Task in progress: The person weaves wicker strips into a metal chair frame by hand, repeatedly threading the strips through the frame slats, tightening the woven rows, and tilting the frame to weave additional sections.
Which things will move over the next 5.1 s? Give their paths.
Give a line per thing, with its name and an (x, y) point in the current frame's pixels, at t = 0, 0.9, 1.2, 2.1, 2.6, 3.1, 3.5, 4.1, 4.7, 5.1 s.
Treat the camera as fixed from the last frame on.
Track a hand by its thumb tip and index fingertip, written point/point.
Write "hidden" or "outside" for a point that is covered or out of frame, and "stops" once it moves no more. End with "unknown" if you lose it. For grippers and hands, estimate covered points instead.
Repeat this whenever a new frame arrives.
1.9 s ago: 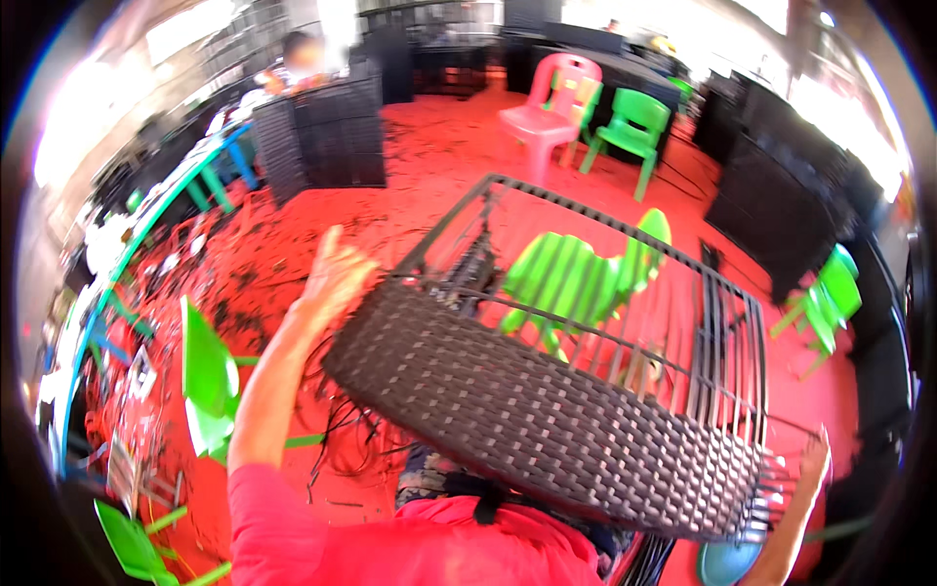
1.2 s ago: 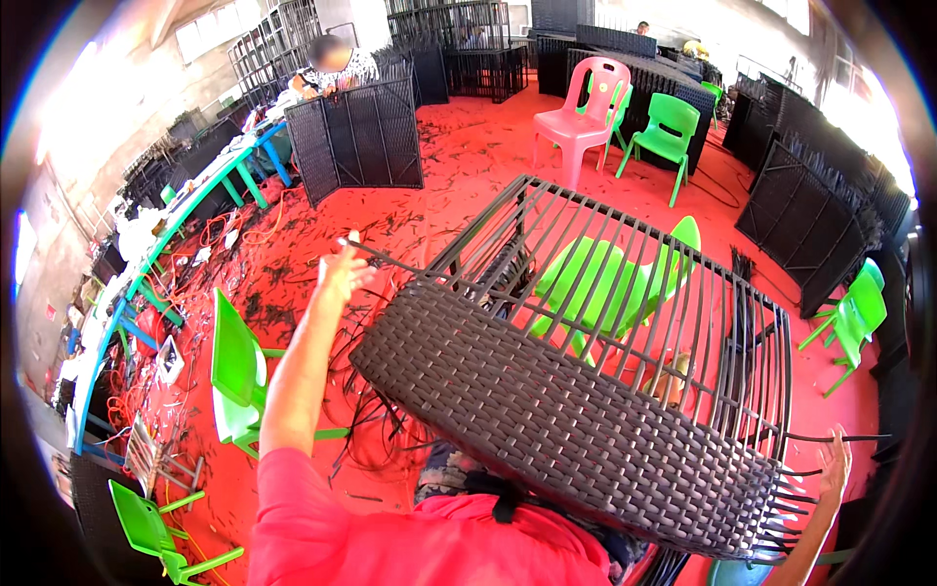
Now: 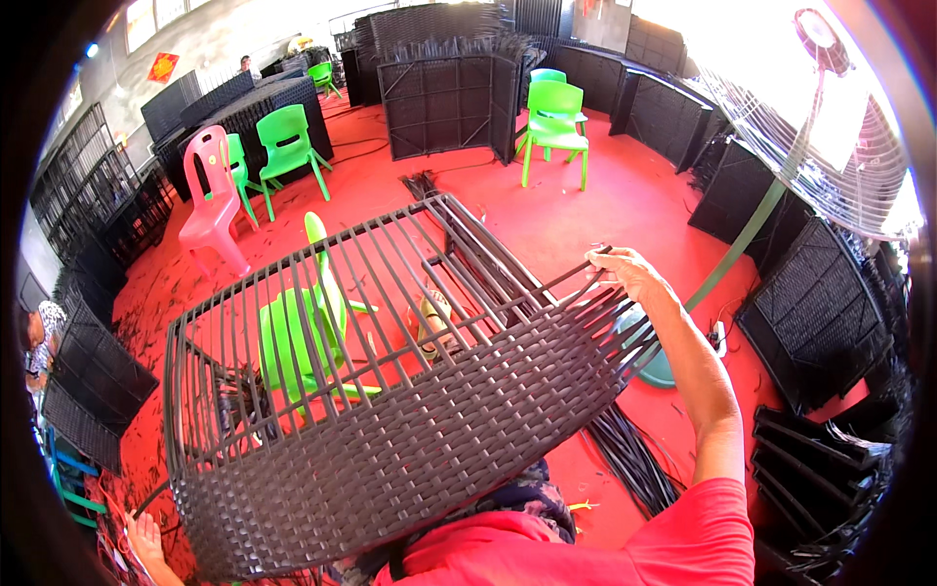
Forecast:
partly woven metal chair frame: (384, 388) (384, 388) (384, 388) (382, 393) (363, 402) (349, 403) (354, 399) (362, 393) (393, 386) (385, 384)
left hand: (123, 510)/(129, 504) (133, 494)/(140, 490) (148, 488)/(151, 509) (368, 458)/(342, 411) (326, 455)/(293, 417) (260, 471)/(236, 447) (220, 474)/(204, 463) (201, 458)/(191, 447) (198, 469)/(192, 460) (192, 466)/(184, 454)
right hand: (592, 251)/(588, 254) (595, 249)/(581, 261) (603, 241)/(596, 247) (466, 378)/(458, 340) (457, 384)/(445, 345) (472, 377)/(452, 351) (469, 377)/(452, 348) (448, 381)/(440, 344) (525, 360)/(530, 318) (599, 426)/(588, 428)

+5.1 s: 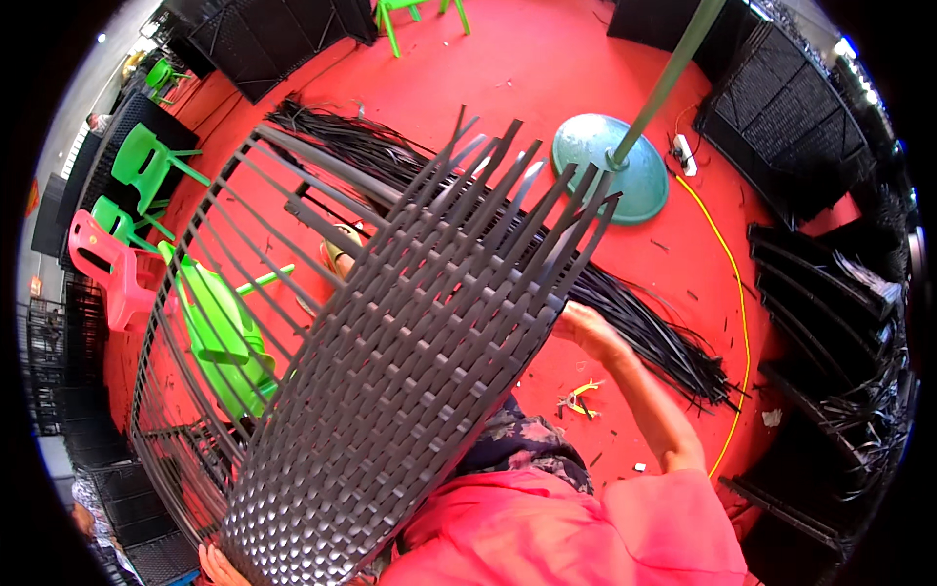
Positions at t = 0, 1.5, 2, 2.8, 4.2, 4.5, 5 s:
partly woven metal chair frame: (329, 344) (308, 369) (314, 359) stops
dark wicker strip: hidden hidden hidden (297, 425) (406, 157) (416, 154) (414, 172)
left hand: (218, 551)/(209, 542) (224, 544)/(202, 538) (308, 500)/(296, 447) (175, 423)/(210, 426) (361, 184)/(363, 167) (356, 187)/(367, 171) (366, 179)/(355, 165)
right hand: (567, 309)/(555, 312) (635, 243)/(634, 228) (464, 399)/(427, 398) (582, 355)/(580, 332) (440, 126)/(449, 123) (446, 128)/(452, 130) (431, 155)/(436, 159)

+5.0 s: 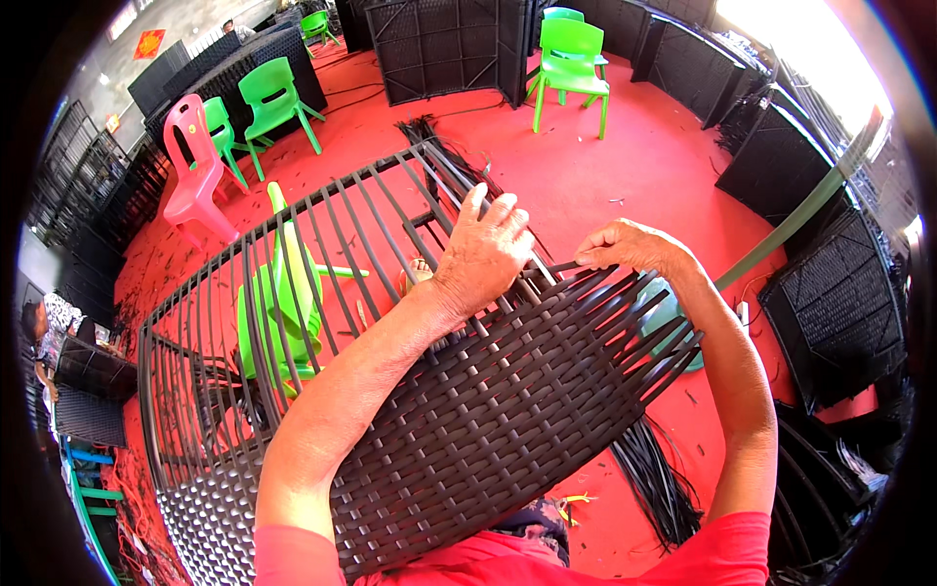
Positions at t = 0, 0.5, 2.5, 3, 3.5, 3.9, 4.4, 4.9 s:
dark wicker strip: (564, 267) (535, 276) (431, 308) (423, 322) (385, 331) (380, 352) (323, 366) (331, 382)
left hand: (527, 252)/(523, 236) (509, 275)/(492, 268) (414, 309)/(408, 306) (401, 334)/(407, 316) (372, 333)/(369, 328) (362, 359)/(364, 343) (308, 371)/(314, 365) (317, 382)/(318, 372)
right hand: (583, 260)/(579, 262) (618, 206)/(614, 192) (433, 308)/(444, 311) (442, 309)/(456, 310) (394, 329)/(394, 313) (387, 339)/(405, 339) (334, 363)/(344, 356) (337, 378)/(350, 369)

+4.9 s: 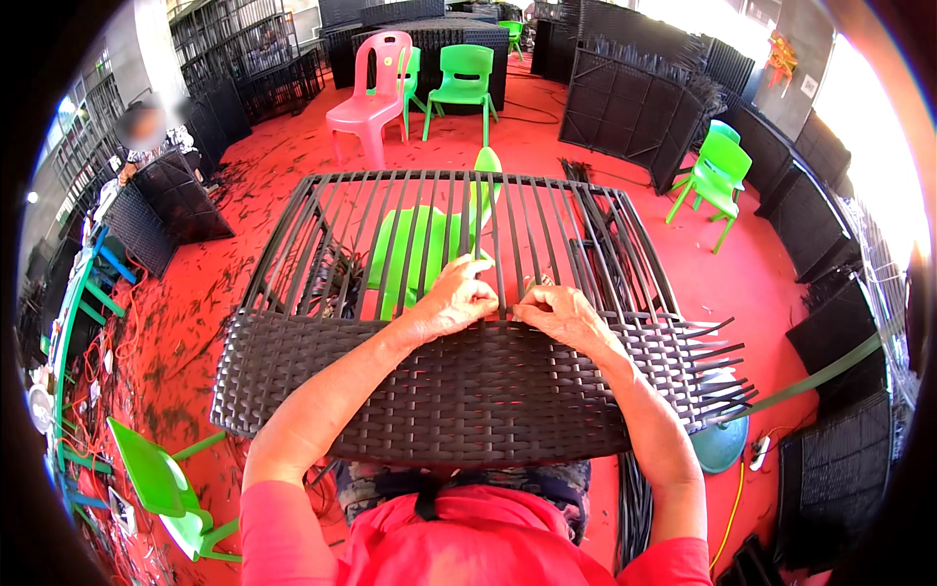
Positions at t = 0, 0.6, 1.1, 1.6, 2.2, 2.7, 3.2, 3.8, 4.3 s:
dark wicker strip: (505, 311) (479, 309) (483, 298) (474, 308) (436, 306) (398, 295) (400, 304) (365, 301) (342, 298)
left hand: (493, 305)/(491, 299) (455, 312)/(457, 300) (451, 298)/(460, 293) (459, 311)/(457, 303) (417, 307)/(416, 297) (384, 284)/(382, 288) (382, 308)/(383, 301) (339, 303)/(342, 302) (314, 283)/(316, 289)
right hand: (521, 307)/(528, 308) (493, 295)/(505, 305) (498, 291)/(508, 303) (482, 304)/(489, 302) (448, 300)/(461, 307) (412, 288)/(415, 284) (409, 299)/(423, 306) (370, 293)/(376, 305) (347, 281)/(351, 278)

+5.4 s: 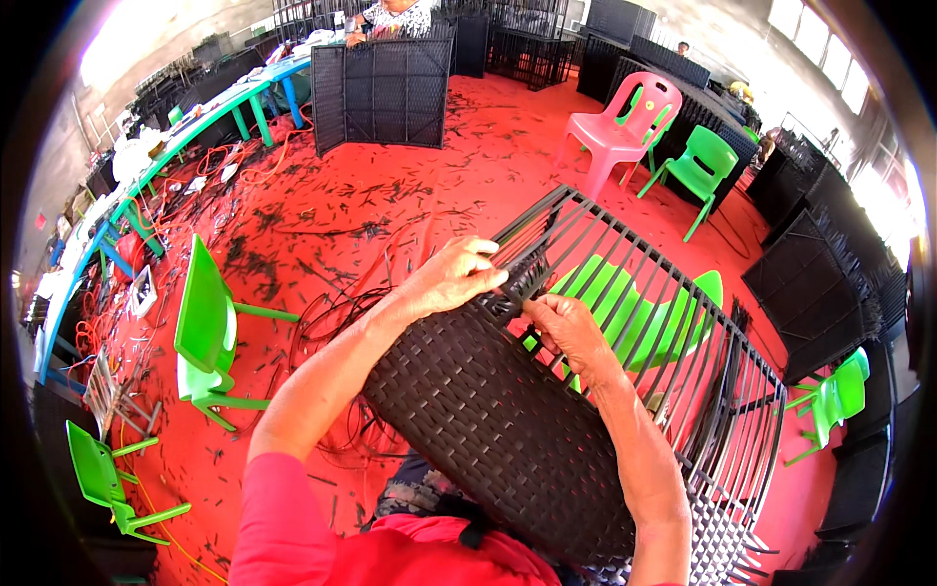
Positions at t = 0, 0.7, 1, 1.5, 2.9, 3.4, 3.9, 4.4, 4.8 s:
dark wicker strip: (514, 297) (491, 283) (486, 274) (497, 303) (488, 285) (486, 281) (533, 321) (552, 326) (542, 323)
left hand: (496, 274)/(490, 280) (463, 232)/(467, 229) (468, 244)/(466, 257) (453, 235)/(454, 251) (472, 255)/(460, 273) (481, 260)/(482, 263) (347, 179)/(347, 184) (339, 211)/(364, 235) (424, 236)/(429, 243)
right hand: (527, 302)/(524, 319) (514, 268)/(511, 270) (498, 269)/(497, 287) (545, 251)/(538, 247) (500, 276)/(502, 291) (494, 279)/(496, 287) (608, 359)/(612, 336) (638, 396)/(647, 373) (631, 394)/(639, 372)

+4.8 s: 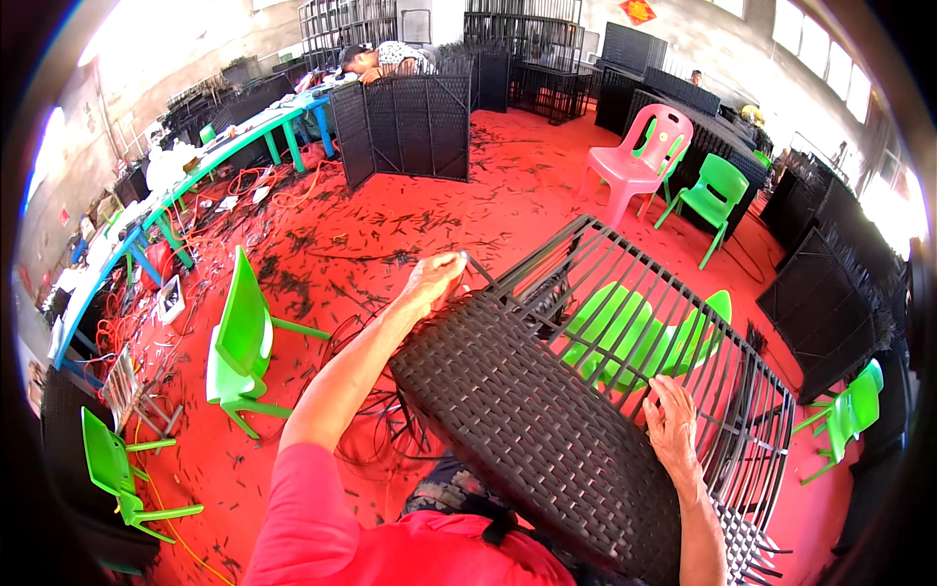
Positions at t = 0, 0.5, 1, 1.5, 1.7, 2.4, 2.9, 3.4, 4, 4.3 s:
dark wicker strip: (571, 337) (609, 355) (589, 339) (605, 348) (609, 349) (645, 374) (687, 397) (687, 404) (696, 422) (689, 419)
left hand: (467, 258)/(471, 265) (410, 226)/(414, 234) (299, 205)/(294, 218) (459, 271)/(455, 276) (469, 285)/(476, 273) (488, 268)/(489, 273) (426, 216)/(427, 217) (410, 223)/(416, 230) (387, 205)/(414, 222) (443, 244)/(449, 255)
right hand: (650, 401)/(657, 381) (671, 400)/(686, 381) (730, 429)/(740, 417) (729, 428)/(736, 414) (729, 428)/(737, 414) (720, 440)/(726, 431) (794, 473)/(783, 483) (804, 466)/(801, 465) (804, 496)/(803, 491) (807, 496)/(803, 493)

